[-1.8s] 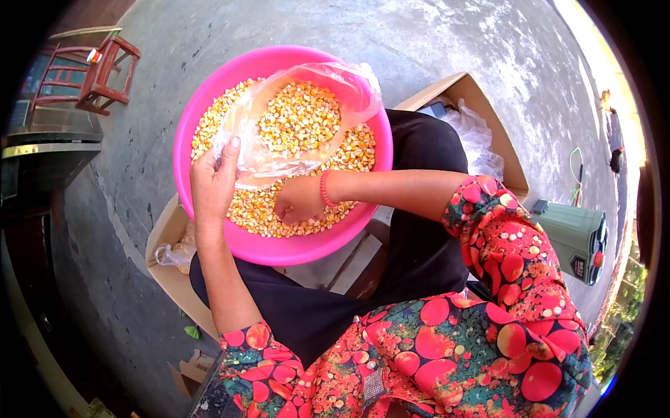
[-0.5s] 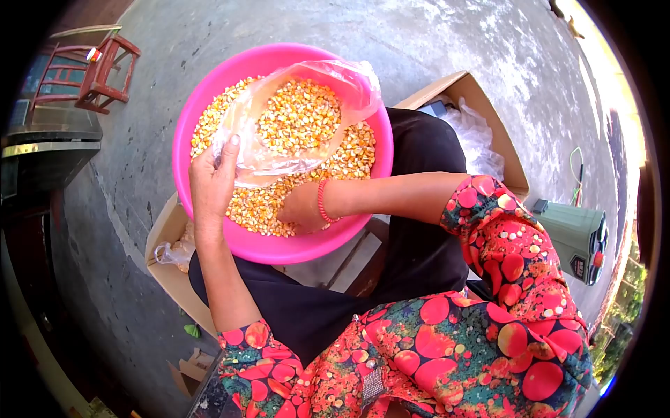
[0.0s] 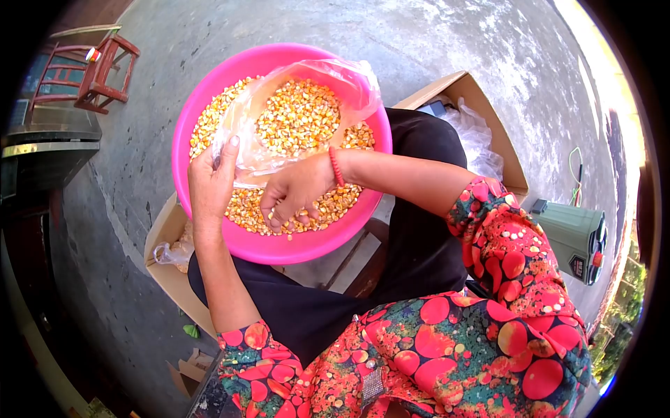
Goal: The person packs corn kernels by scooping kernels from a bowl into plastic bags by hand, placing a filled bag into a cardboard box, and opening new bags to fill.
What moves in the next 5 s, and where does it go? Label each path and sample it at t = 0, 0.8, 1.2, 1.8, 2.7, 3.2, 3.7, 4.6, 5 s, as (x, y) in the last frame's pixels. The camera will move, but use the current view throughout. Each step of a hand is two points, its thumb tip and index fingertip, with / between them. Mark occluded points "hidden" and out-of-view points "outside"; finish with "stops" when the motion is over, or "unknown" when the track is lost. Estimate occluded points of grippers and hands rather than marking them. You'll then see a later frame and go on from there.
clear plastic bag of corn kernels: (296, 117) (297, 116) (298, 114) (296, 101) (298, 114) (298, 116) (290, 129) (300, 115) (297, 101)
right hand: (275, 227)/(281, 230) (291, 215)/(278, 216) (294, 232)/(293, 223) (255, 161)/(260, 177) (297, 227)/(291, 217) (272, 221)/(275, 229) (292, 103)/(289, 102) (289, 230)/(290, 230) (267, 171)/(267, 182)

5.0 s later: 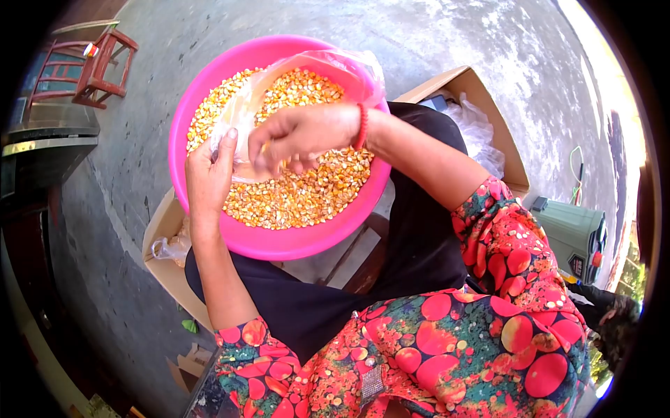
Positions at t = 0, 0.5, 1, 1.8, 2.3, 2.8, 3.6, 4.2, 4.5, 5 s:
clear plastic bag of corn kernels: (297, 92) (298, 103) (299, 107) (297, 115) (298, 112) (296, 108) (284, 120) (292, 110) (292, 111) (280, 90)
left hand: (231, 131)/(234, 154) (234, 132)/(235, 151) (232, 131)/(235, 149) (235, 129)/(241, 143) (225, 132)/(234, 136) (200, 127)/(208, 118) (226, 134)/(233, 134) stops
right hand: (265, 164)/(266, 175) (269, 183)/(268, 180) (295, 219)/(292, 212) (259, 109)/(253, 110) (286, 211)/(274, 210) (293, 208)/(294, 205) (292, 91)/(283, 78) (301, 207)/(292, 201) (297, 214)/(299, 210) (277, 141)/(272, 151)

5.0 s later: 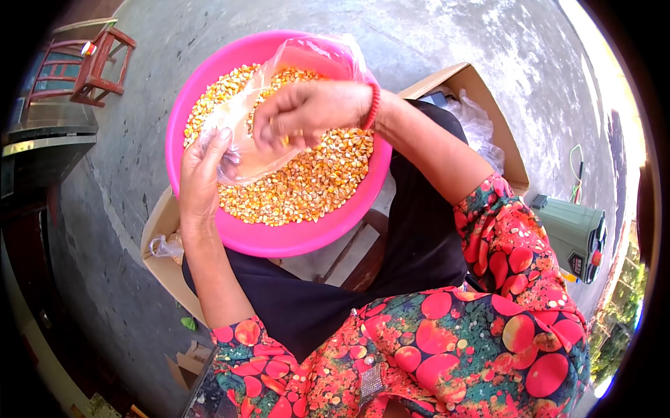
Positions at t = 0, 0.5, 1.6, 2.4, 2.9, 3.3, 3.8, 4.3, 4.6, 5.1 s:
clear plastic bag of corn kernels: (274, 86) (287, 105) (274, 129) (289, 105) (285, 106) (278, 116) (287, 105) (287, 105) (285, 93) (281, 110)
left hand: (222, 129)/(230, 128) (225, 132)/(233, 126) (223, 130)/(231, 122) (202, 123)/(226, 130) (205, 126)/(227, 146) (215, 126)/(231, 137) (217, 129)/(227, 153) (216, 130)/(227, 152) (215, 129)/(226, 152) (204, 139)/(213, 164)
right hand: (271, 136)/(266, 147) (283, 202)/(276, 205) (272, 114)/(265, 120) (297, 208)/(285, 202) (291, 219)/(287, 222) (284, 97)/(271, 88) (291, 208)/(274, 204) (286, 219)/(290, 220) (264, 175)/(262, 183) (320, 41)/(307, 17)

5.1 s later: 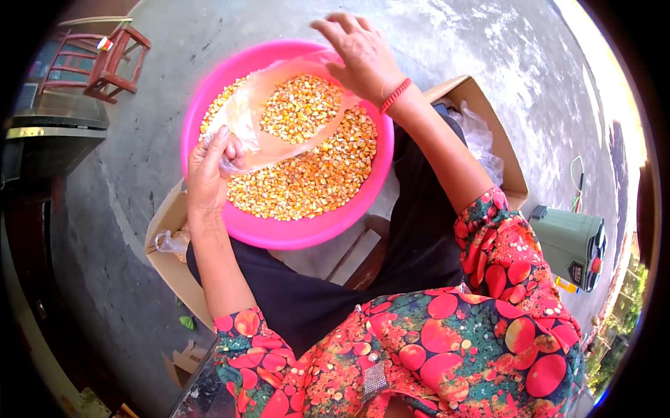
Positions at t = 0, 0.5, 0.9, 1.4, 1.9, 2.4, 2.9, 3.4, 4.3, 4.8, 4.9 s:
clear plastic bag of corn kernels: (293, 110) (273, 139) (283, 199) (226, 196) (202, 261) (184, 289) (195, 280) (214, 272) (245, 262) stops
left hand: (222, 131)/(228, 155) (161, 114)/(181, 94) (237, 100)/(240, 79) (255, 155)/(193, 113) (236, 128)/(235, 112) (163, 211)/(173, 203) (186, 263)/(188, 258) (241, 258)/(237, 252) (247, 238)/(235, 234) (203, 202)/(200, 196) (196, 189)/(193, 183)
right hand: (330, 50)/(319, 28) (276, 18)/(268, 16) (236, 120)/(219, 76) (204, 64)/(188, 66) (176, 235)/(170, 237) (205, 209)/(188, 206) (335, 126)/(328, 131) (348, 132)/(342, 134) (395, 135)/(388, 133) (398, 160)/(395, 156) (412, 150)/(409, 140)

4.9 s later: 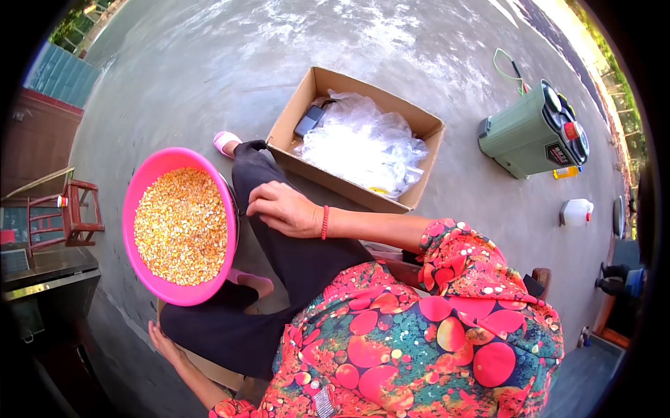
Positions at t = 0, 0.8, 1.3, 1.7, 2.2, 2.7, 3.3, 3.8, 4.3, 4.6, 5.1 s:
empty clear plastic bag: hidden (341, 150) (343, 147) (336, 146) (336, 106) (265, 228) (244, 264) (170, 241) (207, 237) (213, 232) (204, 259)
left hand: (154, 326)/(152, 320) (438, 415)/(478, 386) (229, 367)/(234, 347) (301, 247)/(304, 219) (308, 246)/(307, 219) (254, 261)/(230, 241) (221, 268)/(206, 269) (196, 270)/(172, 249) (208, 276)/(198, 264) (186, 272)/(185, 268) (192, 297)/(182, 283)
right hand: (267, 217)/(254, 213) (356, 168)/(350, 163) (355, 142)/(353, 140) (348, 172)/(341, 165) (369, 96)/(364, 93) (256, 237)/(261, 250) (182, 211)/(161, 205) (205, 253)/(161, 235) (212, 202)/(208, 204) (207, 230)/(197, 234) (212, 240)/(229, 221)

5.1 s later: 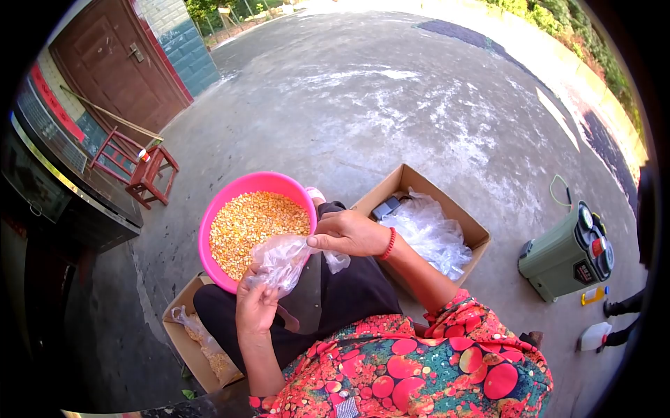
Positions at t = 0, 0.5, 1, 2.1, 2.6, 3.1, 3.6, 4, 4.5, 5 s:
empty clear plastic bag: (287, 260) (317, 282) (311, 273) (294, 270) (303, 265) (303, 262) (295, 279) (324, 294) (333, 295) (305, 270)
left hand: (263, 281)/(261, 267) (283, 277)/(292, 275) (262, 279)/(261, 267) (229, 281)/(233, 268) (270, 281)/(259, 265) (246, 277)/(254, 271) (261, 280)/(266, 268) (282, 286)/(277, 278) (306, 288)/(286, 258) (266, 284)/(264, 274)
right hand: (313, 243)/(324, 242) (317, 260)/(307, 252) (332, 269)/(325, 258) (333, 261)/(333, 269) (337, 234)/(328, 249) (331, 234)/(339, 255) (313, 279)/(282, 232) (321, 249)/(308, 243) (320, 255)/(306, 249) (334, 229)/(324, 220)

